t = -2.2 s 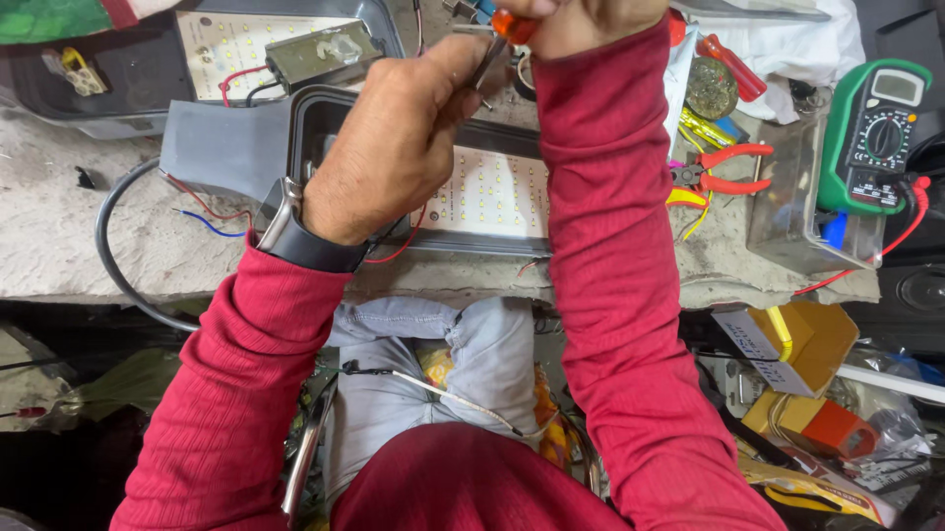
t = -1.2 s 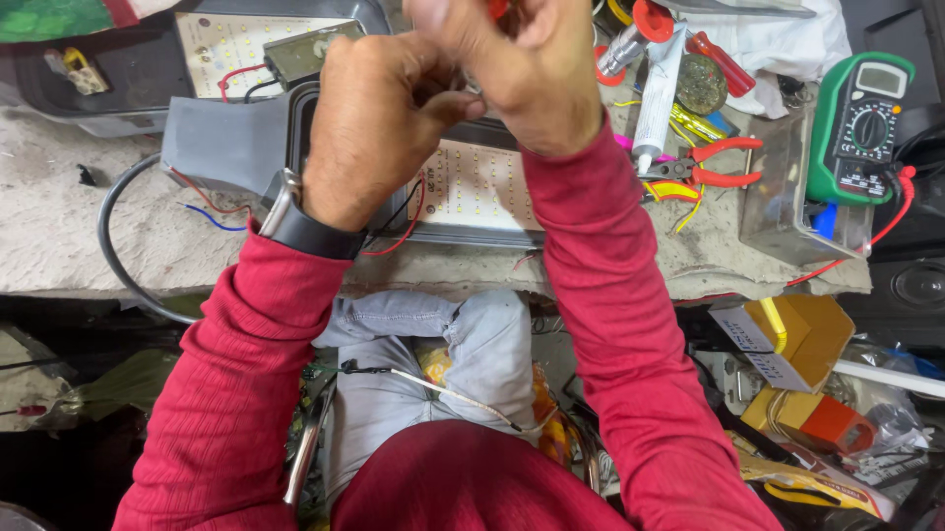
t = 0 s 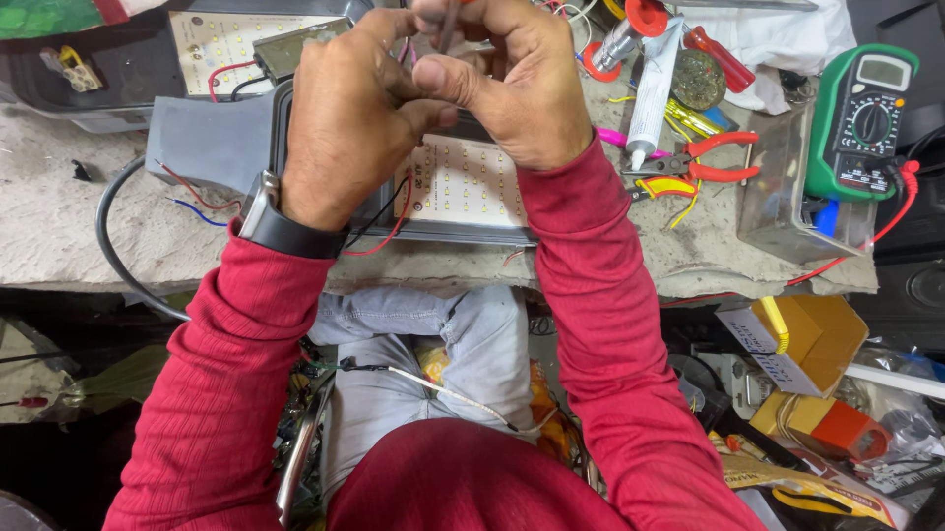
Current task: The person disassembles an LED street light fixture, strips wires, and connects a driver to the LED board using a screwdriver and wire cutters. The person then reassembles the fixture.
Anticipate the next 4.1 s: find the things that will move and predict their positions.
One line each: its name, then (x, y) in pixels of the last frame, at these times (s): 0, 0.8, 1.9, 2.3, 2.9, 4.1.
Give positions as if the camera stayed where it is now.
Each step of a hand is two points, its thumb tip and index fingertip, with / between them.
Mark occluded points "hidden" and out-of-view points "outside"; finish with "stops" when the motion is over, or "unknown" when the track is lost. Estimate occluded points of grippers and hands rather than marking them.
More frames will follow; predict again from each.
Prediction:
red-handled screwdriver: (455, 7) hidden (476, 22) (462, 53) (507, 107) (461, 97)
left hand: (455, 109)/(427, 20) (408, 129)/(419, 115) (424, 162)/(438, 126) (429, 174)/(431, 152) (432, 199)/(433, 186) (460, 176)/(433, 163)

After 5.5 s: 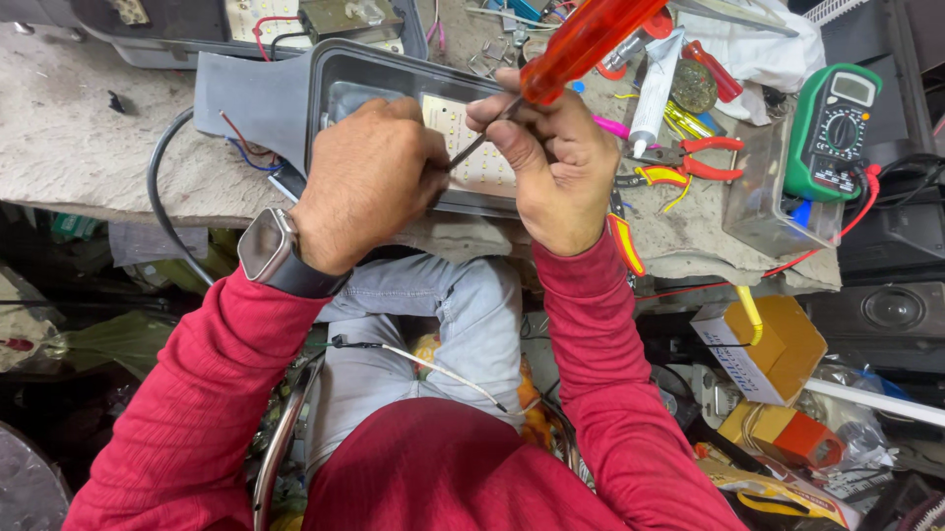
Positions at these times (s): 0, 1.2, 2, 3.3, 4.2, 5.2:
red-handled screwdriver: (558, 68) (683, 108) (760, 66) (712, 122) (810, 114) (697, 73)
left hand: (441, 181)/(433, 163) (569, 149)/(562, 137) (597, 176)/(599, 164) (576, 199)/(580, 147) (541, 166)/(549, 155) (575, 130)/(565, 114)
right hand: (497, 125)/(514, 78) (610, 147)/(643, 131) (898, 19)/(746, 79) (612, 143)/(661, 106) (708, 132)/(732, 115) (628, 92)/(646, 79)

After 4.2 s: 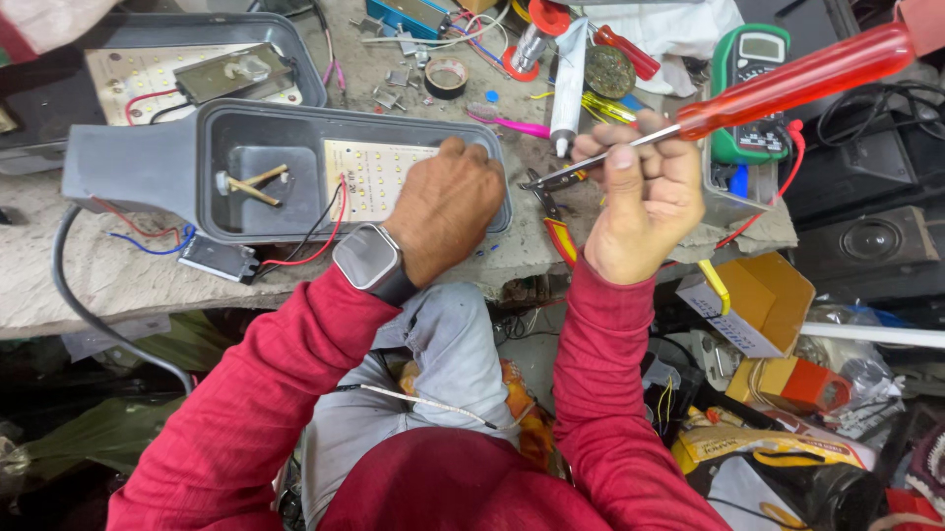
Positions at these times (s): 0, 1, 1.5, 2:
red-handled screwdriver: (716, 114) (601, 84) (551, 63) hidden
left hand: (472, 198)/(477, 185) (498, 155)/(484, 141) (499, 142)/(484, 140) (494, 137)/(489, 124)
right hand: (620, 147)/(643, 122) (537, 115)/(553, 98) (523, 73)/(559, 47) unknown

